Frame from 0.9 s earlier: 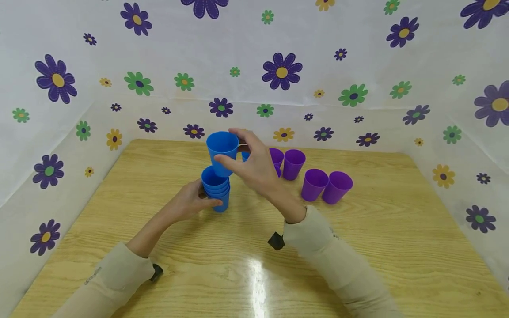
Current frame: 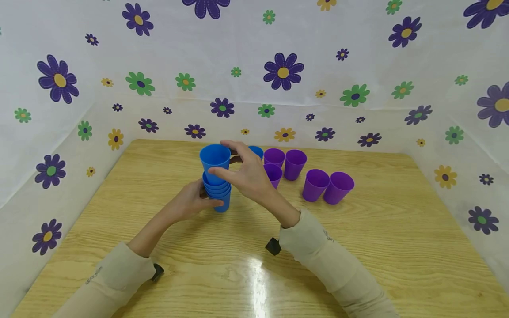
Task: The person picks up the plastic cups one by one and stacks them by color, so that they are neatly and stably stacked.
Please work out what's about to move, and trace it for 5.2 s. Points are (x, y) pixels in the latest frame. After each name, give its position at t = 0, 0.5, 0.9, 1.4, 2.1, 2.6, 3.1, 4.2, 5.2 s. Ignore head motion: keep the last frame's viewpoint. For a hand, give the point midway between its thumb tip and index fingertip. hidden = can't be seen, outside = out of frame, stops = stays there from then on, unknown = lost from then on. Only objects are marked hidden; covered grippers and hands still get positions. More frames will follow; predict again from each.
blue plastic cup: (216, 163) (216, 176) stops
blue plastic cup: (256, 153) (256, 153) (256, 153) (256, 153) (256, 153) (256, 153) (253, 161) (254, 154) (246, 161)
right hand: (219, 156) (225, 158) (238, 152) (250, 148) (254, 148) (253, 151) (252, 154) (252, 146) (246, 152)

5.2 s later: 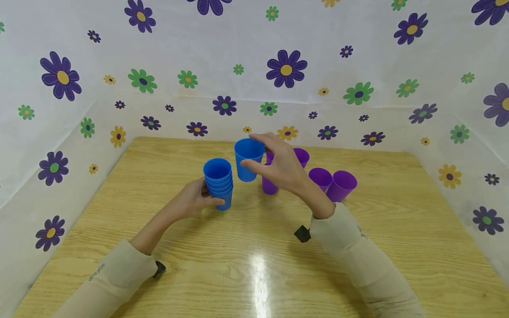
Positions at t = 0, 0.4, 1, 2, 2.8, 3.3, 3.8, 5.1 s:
stack of blue plastic cups: (221, 192) (221, 192) (221, 192) (221, 192) (221, 192) (215, 184) (208, 175) (202, 166)
blue plastic cup: (249, 159) (242, 157) (225, 150) (218, 156) (216, 167) (210, 159) (203, 151) (195, 140)
right hand: (248, 150) (241, 148) (225, 141) (217, 148) (223, 158) (243, 175) (268, 192) (330, 211)

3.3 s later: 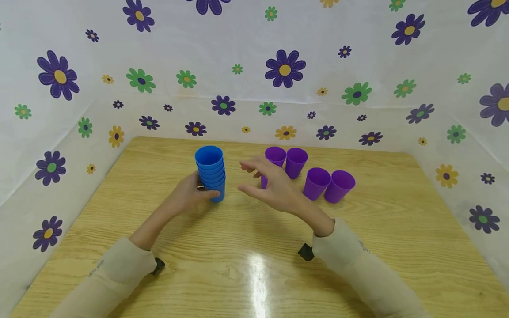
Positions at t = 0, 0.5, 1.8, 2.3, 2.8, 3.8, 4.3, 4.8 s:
stack of blue plastic cups: (214, 184) (207, 175) (201, 166) (201, 163) stops
blue plastic cup: (209, 159) (202, 151) (194, 140) (194, 136) stops
left hand: (218, 181) (211, 174) (204, 163) (204, 160) (203, 160) (193, 166) (203, 184) (223, 184)
right hand: (242, 175) (267, 191) (329, 211) (349, 198) (342, 186) (337, 182) (338, 187) (337, 192)

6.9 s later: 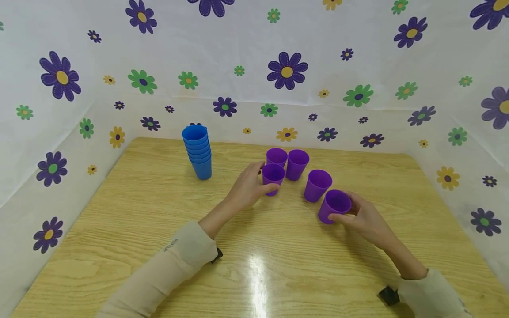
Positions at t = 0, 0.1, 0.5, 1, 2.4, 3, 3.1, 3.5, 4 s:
purple plastic cup: (273, 179) (273, 179) (274, 179) (281, 177) (341, 191) (339, 201) stops
left hand: (273, 172) (273, 172) (275, 173) (283, 171) (341, 185) (331, 180) (324, 176) (313, 175) (313, 177)

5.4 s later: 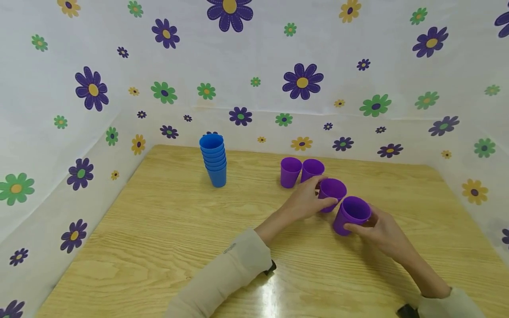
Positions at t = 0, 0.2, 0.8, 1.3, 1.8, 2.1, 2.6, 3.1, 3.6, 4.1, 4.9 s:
purple plastic cup: (331, 194) (331, 189) (353, 182) (363, 195) (365, 199) (357, 208) stops
left hand: (330, 186) (331, 181) (350, 174) (362, 188) (364, 193) (363, 192) (343, 182) (310, 167) (285, 159) (285, 163) (291, 165)

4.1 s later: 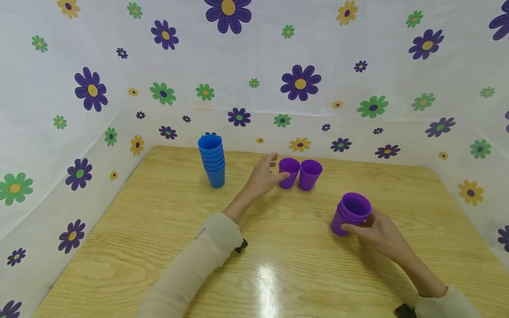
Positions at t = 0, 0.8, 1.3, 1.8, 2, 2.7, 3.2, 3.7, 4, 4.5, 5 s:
purple plastic cup: (289, 172) (288, 172) (285, 173) (287, 176) (290, 178) (314, 183) (333, 181) (351, 180) (355, 181) (362, 187) (363, 191)
left hand: (284, 163) (289, 165) (287, 166) (291, 169) (294, 171) (317, 175) (336, 173) (351, 173) (356, 173) (363, 180) (362, 183)

